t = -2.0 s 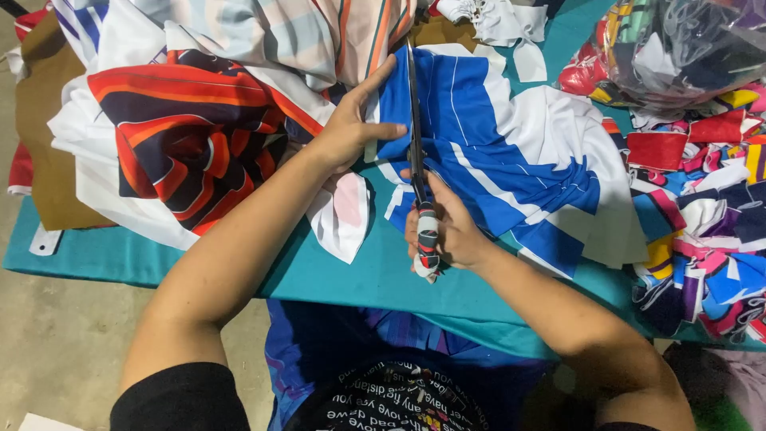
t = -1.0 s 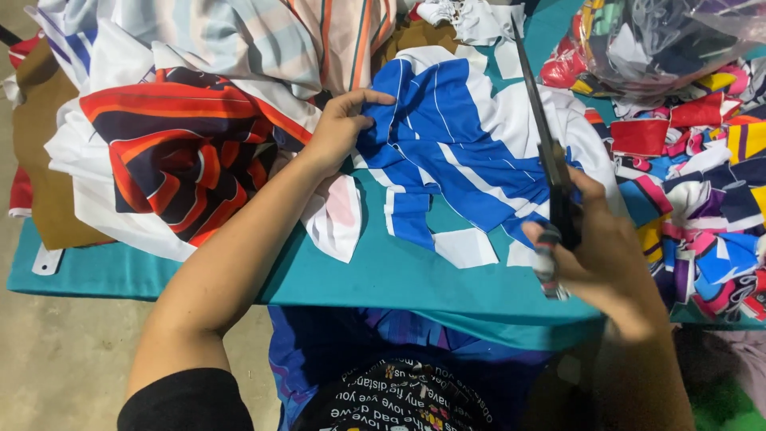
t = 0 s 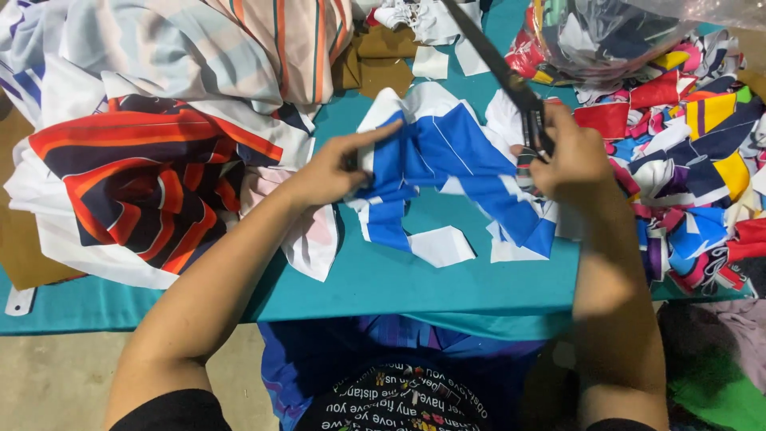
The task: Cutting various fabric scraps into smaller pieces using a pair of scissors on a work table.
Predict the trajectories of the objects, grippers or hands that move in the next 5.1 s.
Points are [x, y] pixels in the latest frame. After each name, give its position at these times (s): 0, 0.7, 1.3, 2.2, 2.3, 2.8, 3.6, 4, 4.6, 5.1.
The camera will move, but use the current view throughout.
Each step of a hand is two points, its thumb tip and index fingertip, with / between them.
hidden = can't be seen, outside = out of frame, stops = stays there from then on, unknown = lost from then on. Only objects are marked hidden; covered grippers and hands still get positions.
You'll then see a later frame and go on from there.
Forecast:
large black scissors with cloth-wrapped handle: [517, 89] [447, 62] [424, 81] [442, 69] [444, 68] [438, 78] [432, 88] [465, 81] [485, 70] [512, 69]
blue and white fabric piece: [461, 168] [473, 185] [479, 178] [473, 179] [469, 176] [461, 177] [452, 187] [471, 180] [471, 176] [476, 173]
left hand: [367, 183]/[404, 122] [377, 167]/[386, 107] [378, 158]/[390, 119] [380, 135]/[354, 124] [375, 138]/[353, 132] [372, 112]/[362, 114] [377, 127]/[388, 106] [396, 139]/[410, 112] [411, 136]/[419, 114] [432, 77]/[451, 81]
right hand: [526, 167]/[528, 120] [418, 128]/[441, 98] [415, 140]/[436, 109] [428, 131]/[451, 91] [429, 128]/[453, 92] [421, 137]/[442, 102] [430, 143]/[454, 111] [451, 137]/[478, 109] [466, 130]/[496, 102] [478, 124]/[513, 97]

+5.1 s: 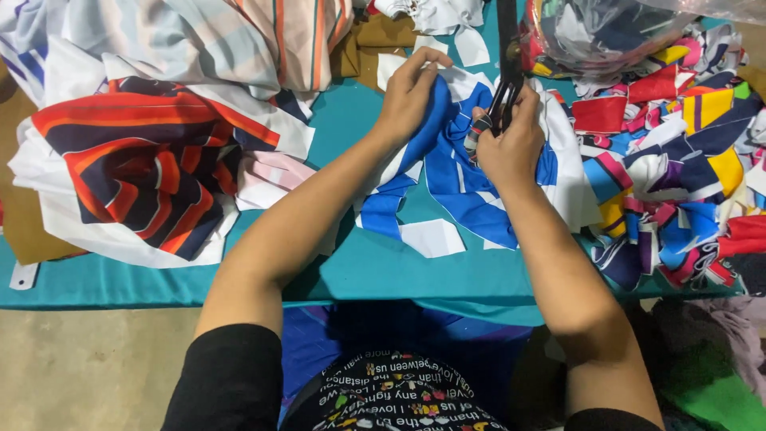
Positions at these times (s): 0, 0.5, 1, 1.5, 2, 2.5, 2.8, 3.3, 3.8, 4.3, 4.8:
large black scissors with cloth-wrapped handle: [511, 57] [498, 54] [431, 90] [421, 106] [461, 129] [443, 158] [432, 165] [397, 153] [402, 150] [391, 138] [389, 136]
blue and white fabric piece: [473, 162] [467, 159] [470, 148] [466, 132] [453, 140] [464, 134] [464, 136] stops
left hand: [430, 64]/[450, 68] [379, 88]/[404, 95] [388, 118]/[418, 107] [370, 101]/[398, 90] [365, 80]/[361, 45] [364, 79]/[357, 39] [365, 82]/[358, 37] [362, 83]/[354, 40] [369, 91]/[361, 37] [375, 106]/[362, 39] [376, 106]/[362, 40]
right hand: [476, 113]/[511, 86] [469, 120]/[504, 85] [425, 155]/[420, 107] [465, 179]/[411, 136] [522, 139]/[447, 125] [522, 166]/[440, 183] [500, 211]/[439, 219] [450, 190]/[392, 173] [415, 160]/[394, 179] [398, 195]/[384, 175] [394, 197]/[383, 173]

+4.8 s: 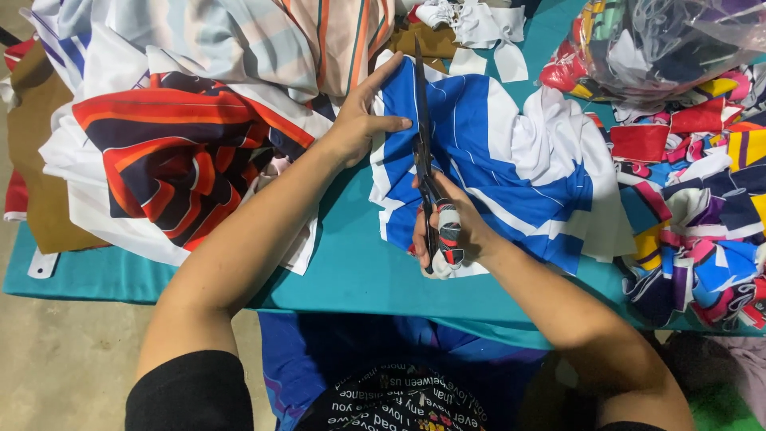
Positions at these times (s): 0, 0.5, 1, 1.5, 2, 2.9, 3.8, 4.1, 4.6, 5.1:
left hand: [409, 122]/[401, 55] [408, 125]/[399, 53] [399, 98]/[399, 59] [385, 106]/[386, 73] [406, 104]/[416, 77] [410, 96]/[406, 104] [405, 99]/[414, 103] [408, 100]/[415, 100] [410, 101]/[422, 102] [410, 100]/[422, 99]
right hand: [424, 219]/[412, 191] [423, 221]/[408, 192] [422, 216]/[405, 191] [422, 201]/[406, 187] [425, 200]/[408, 184] [426, 219]/[411, 183] [428, 226]/[409, 186] [434, 226]/[409, 184] [427, 228]/[411, 184] [437, 245]/[414, 184]

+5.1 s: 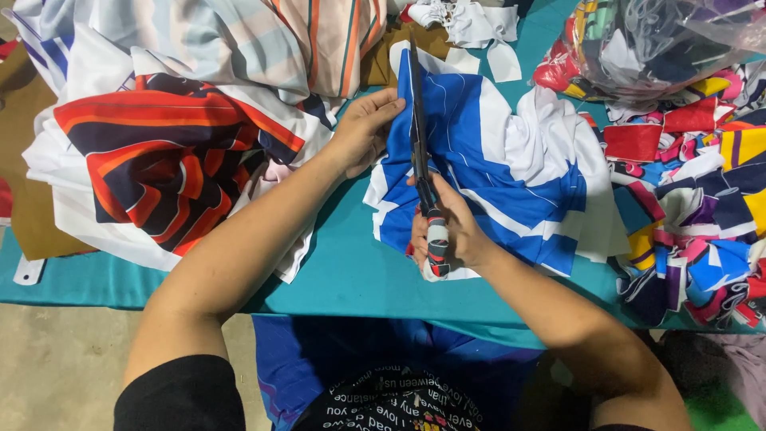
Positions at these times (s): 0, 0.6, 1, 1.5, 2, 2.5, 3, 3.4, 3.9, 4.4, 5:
left hand: [404, 100]/[417, 99] [373, 63]/[386, 77] [374, 73]/[374, 64] [380, 89]/[351, 27] [399, 101]/[375, 44] [409, 115]/[389, 52] [409, 119]/[391, 55] [409, 120]/[394, 57] [403, 119]/[390, 55] [389, 96]/[376, 36] [375, 76]/[382, 81]
right hand: [432, 247]/[409, 185] [415, 228]/[402, 186] [421, 219]/[398, 191] [429, 220]/[402, 192] [428, 217]/[402, 187] [433, 222]/[408, 186] [432, 222]/[409, 180] [417, 222]/[406, 180] [414, 226]/[405, 176] [415, 213]/[400, 179] [419, 214]/[399, 183]

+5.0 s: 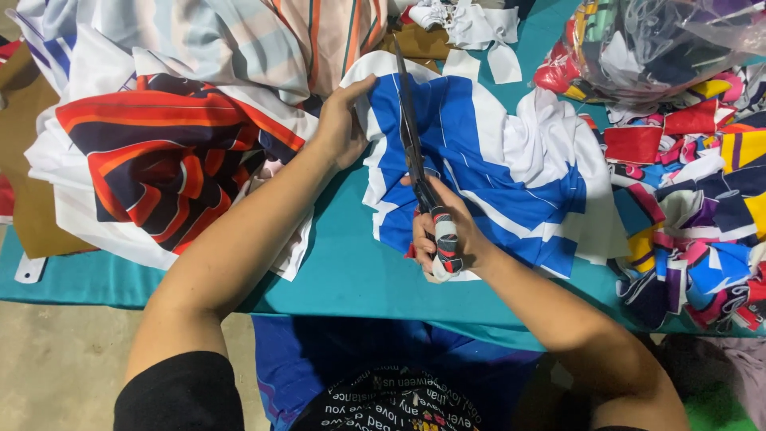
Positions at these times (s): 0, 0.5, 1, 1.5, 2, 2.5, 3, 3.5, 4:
left hand: [377, 75]/[384, 81] [387, 80]/[391, 88] [391, 77]/[392, 84] [406, 103]/[393, 99] [398, 95]/[388, 76] [411, 125]/[407, 97] [411, 128]/[392, 54] [413, 112]/[403, 86] [388, 80]/[386, 83]
right hand: [420, 214]/[401, 183] [418, 218]/[400, 182] [421, 222]/[398, 185] [432, 225]/[398, 180] [438, 211]/[405, 180] [435, 215]/[402, 178] [428, 212]/[407, 180] [424, 214]/[406, 179] [420, 214]/[404, 183]

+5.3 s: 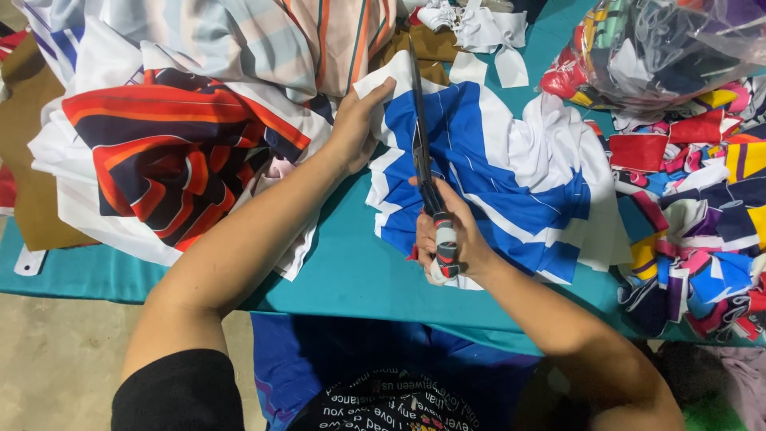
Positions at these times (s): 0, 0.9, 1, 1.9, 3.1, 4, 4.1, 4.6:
large black scissors with cloth-wrapped handle: [421, 157] [422, 158] [422, 158] [424, 157] [425, 158] [427, 158] [425, 158] [454, 135]
left hand: [392, 81]/[391, 84] [394, 88]/[395, 91] [394, 87]/[395, 90] [406, 94]/[394, 93] [404, 100]/[401, 100] [406, 113]/[408, 109] [406, 113]/[409, 111] [433, 132]/[413, 112]
right hand: [420, 212]/[407, 180] [417, 209]/[407, 185] [416, 209]/[408, 185] [420, 210]/[411, 183] [418, 211]/[409, 188] [413, 214]/[411, 187] [414, 211]/[410, 184] [439, 186]/[462, 123]

